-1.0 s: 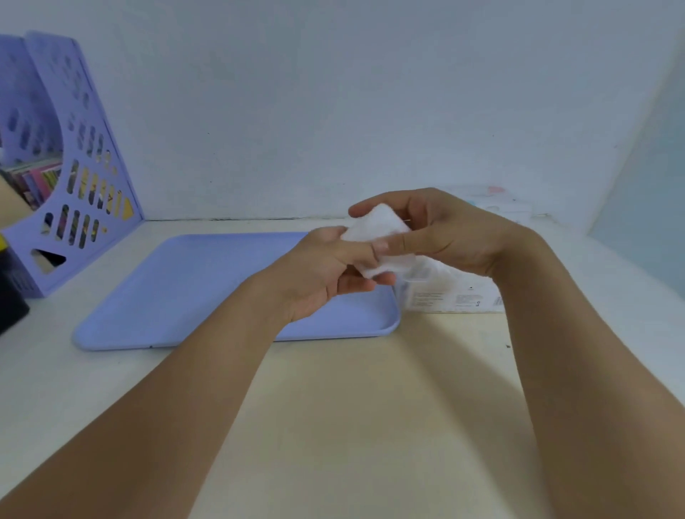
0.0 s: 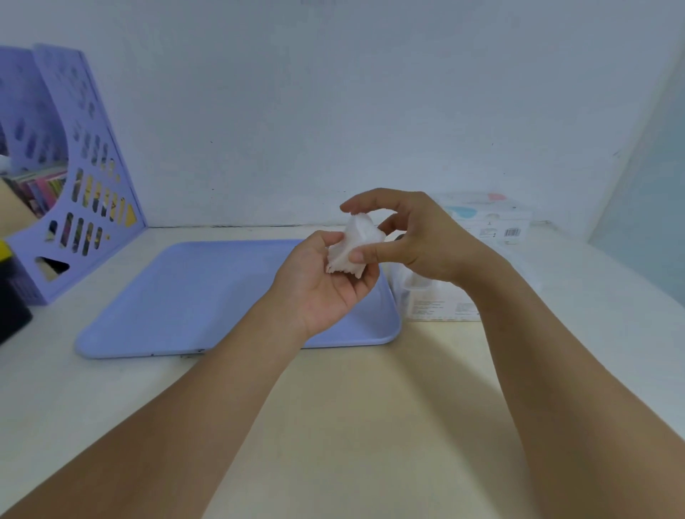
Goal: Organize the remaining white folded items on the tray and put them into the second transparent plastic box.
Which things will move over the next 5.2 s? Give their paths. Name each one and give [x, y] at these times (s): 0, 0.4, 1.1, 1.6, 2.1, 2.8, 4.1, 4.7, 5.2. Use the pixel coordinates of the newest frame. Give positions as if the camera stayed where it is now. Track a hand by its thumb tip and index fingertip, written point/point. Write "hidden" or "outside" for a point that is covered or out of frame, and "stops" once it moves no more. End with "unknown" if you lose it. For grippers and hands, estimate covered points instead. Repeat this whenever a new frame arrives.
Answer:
stack of white folded cotton pads: [355, 244] [356, 241] [347, 228] [362, 239] [364, 243] [357, 241] hidden hidden hidden
transparent plastic box with hinged lid: [455, 292] [455, 292] [455, 292] [455, 292] [455, 292] [455, 292] [473, 288] [468, 292] [468, 292]
left hand: [351, 239]/[370, 236] [342, 219]/[368, 227] [358, 228]/[334, 218] [336, 225]/[357, 231] [353, 233]/[366, 230] [370, 236]/[382, 229] [417, 297]/[416, 279] [425, 295]/[407, 294] [418, 295]/[403, 279]
right hand: [353, 256]/[346, 213] [354, 219]/[340, 208] [368, 226]/[374, 229] [373, 217]/[377, 214] [371, 222]/[373, 225] [346, 196]/[356, 189] [415, 275]/[437, 267] [415, 279]/[430, 265] [407, 280]/[421, 274]

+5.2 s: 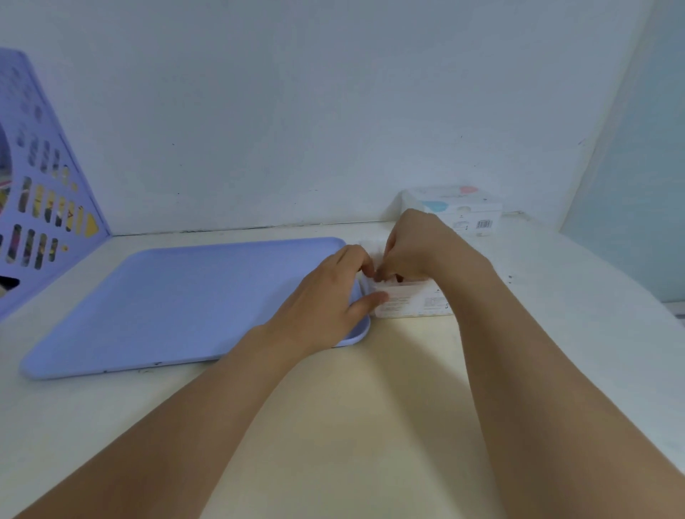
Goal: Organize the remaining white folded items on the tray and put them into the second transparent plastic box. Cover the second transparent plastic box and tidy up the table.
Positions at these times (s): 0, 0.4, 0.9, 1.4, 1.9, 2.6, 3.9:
transparent plastic box with hinged lid: [433, 287] [441, 284] [443, 277] [451, 274] [448, 287] [481, 299] [359, 227]
lavender plastic tray: [209, 302] [209, 302] [209, 302] [209, 302] [209, 302] [209, 302] [174, 266]
left hand: [386, 292]/[371, 277] [385, 282]/[377, 276] [409, 242]/[382, 219] [403, 214]/[384, 201] [364, 241]/[351, 223] [419, 321]/[389, 273] [305, 279]/[305, 250]
right hand: [376, 277]/[390, 271] [486, 200]/[501, 211] [446, 213]/[438, 239] [466, 190]/[453, 202] [471, 249]/[455, 232] [438, 270]/[489, 259] [394, 246]/[388, 214]

